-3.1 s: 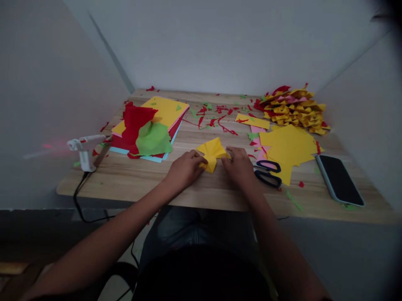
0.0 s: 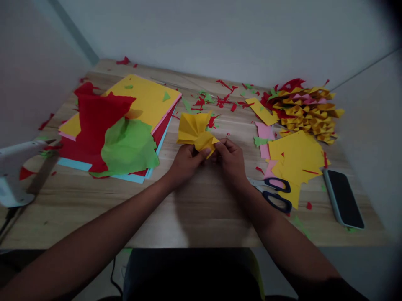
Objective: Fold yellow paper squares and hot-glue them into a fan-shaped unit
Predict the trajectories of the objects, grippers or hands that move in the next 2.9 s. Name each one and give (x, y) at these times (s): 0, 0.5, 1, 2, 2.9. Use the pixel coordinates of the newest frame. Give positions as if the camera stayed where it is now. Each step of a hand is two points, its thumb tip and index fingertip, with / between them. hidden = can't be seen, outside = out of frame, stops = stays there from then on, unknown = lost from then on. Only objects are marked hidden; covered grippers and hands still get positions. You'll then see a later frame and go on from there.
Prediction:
folded yellow paper square: (197, 134) (186, 138) (188, 137) (194, 144) (212, 136)
left hand: (216, 151)/(208, 158) (204, 141)/(209, 144) (208, 142)/(209, 144) (211, 148)/(210, 146) (212, 152)/(204, 143)
right hand: (215, 143)/(215, 150) (209, 148)/(216, 150) (205, 153)/(207, 149) (211, 146)/(213, 149) (207, 150)/(211, 155)

